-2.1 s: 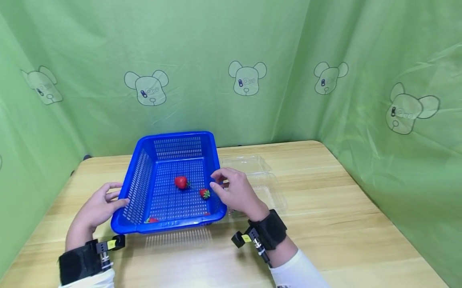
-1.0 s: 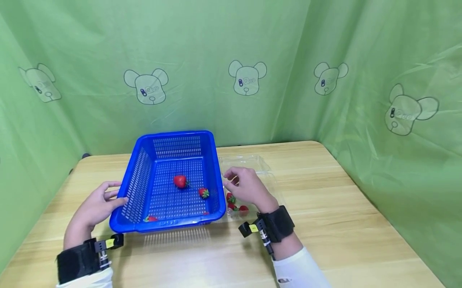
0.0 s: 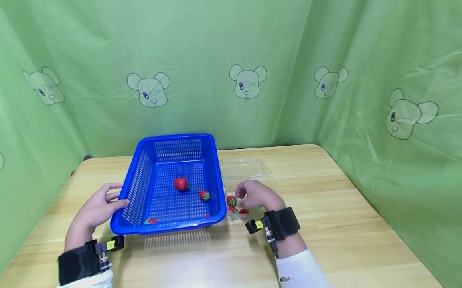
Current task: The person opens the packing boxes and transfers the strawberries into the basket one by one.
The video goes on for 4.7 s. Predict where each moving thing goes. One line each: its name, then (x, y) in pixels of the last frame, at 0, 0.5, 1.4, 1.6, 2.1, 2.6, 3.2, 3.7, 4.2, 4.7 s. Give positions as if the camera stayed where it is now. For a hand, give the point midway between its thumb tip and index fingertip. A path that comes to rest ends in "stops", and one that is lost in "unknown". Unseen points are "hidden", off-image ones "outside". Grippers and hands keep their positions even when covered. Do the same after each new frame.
small red strawberry: (244, 212) (244, 212) (245, 211) (245, 212) (246, 212) (246, 210) (246, 209) (245, 205) (244, 201) (244, 196)
right hand: (249, 202) (250, 207) (254, 211) (255, 211) (256, 210) (255, 210) (254, 205) (253, 202) stops

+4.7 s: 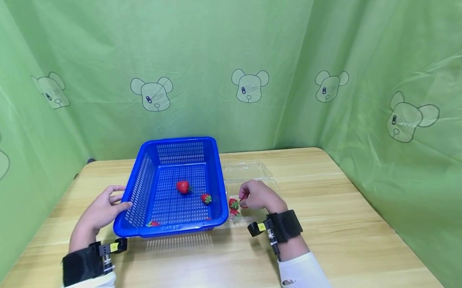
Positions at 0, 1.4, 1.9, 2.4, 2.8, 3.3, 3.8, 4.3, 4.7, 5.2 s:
small red strawberry: (245, 198) (245, 191) (242, 192) (242, 190) stops
right hand: (253, 202) (250, 196) (248, 195) (246, 193) stops

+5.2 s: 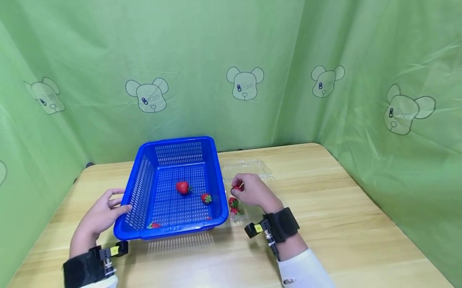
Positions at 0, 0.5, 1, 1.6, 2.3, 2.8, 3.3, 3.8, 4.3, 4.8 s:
small red strawberry: (239, 187) (239, 187) (239, 186) (236, 186) (233, 186) (232, 184) (231, 185) (229, 187) (225, 187) (221, 190)
right hand: (244, 189) (243, 188) (243, 187) (241, 187) (238, 186) (237, 185) (235, 186) (234, 186) (230, 188) (225, 190)

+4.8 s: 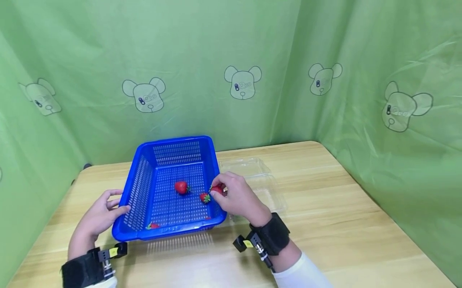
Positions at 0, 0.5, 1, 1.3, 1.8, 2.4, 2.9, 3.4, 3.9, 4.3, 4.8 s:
small red strawberry: (218, 190) (214, 192) (210, 194) (208, 196) (180, 178) stops
right hand: (224, 190) (220, 192) (215, 196) (213, 198) (213, 199) (218, 193) (228, 184) (237, 182) (240, 187) (239, 197) (240, 201)

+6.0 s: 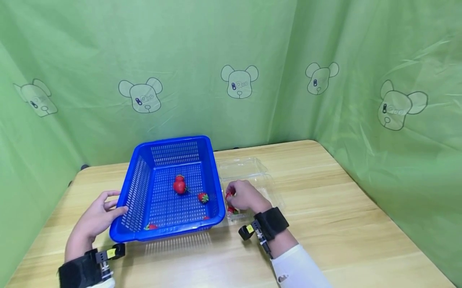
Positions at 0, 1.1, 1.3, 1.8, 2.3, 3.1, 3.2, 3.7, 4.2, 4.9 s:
red strawberry with green leaves: (230, 196) (230, 192) (230, 191) (231, 189) (230, 187) (230, 186) (230, 186) (230, 184) (229, 183) (226, 185)
right hand: (239, 198) (238, 194) (238, 193) (237, 190) (237, 188) (237, 186) (237, 186) (237, 185) (237, 184) (233, 185)

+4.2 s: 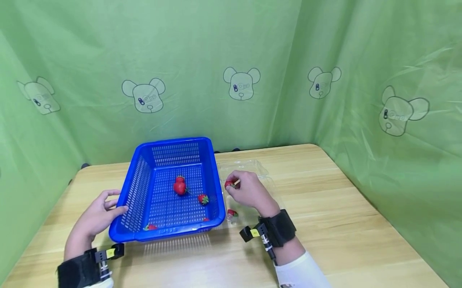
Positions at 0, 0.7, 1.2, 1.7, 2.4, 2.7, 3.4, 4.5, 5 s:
red strawberry with green leaves: (230, 185) (227, 186) (225, 186) (224, 187) (219, 188) (217, 189) (213, 192) (205, 196) (204, 199)
right hand: (238, 186) (234, 186) (232, 187) (231, 187) (228, 189) (226, 190) (221, 192) (213, 198) (212, 200)

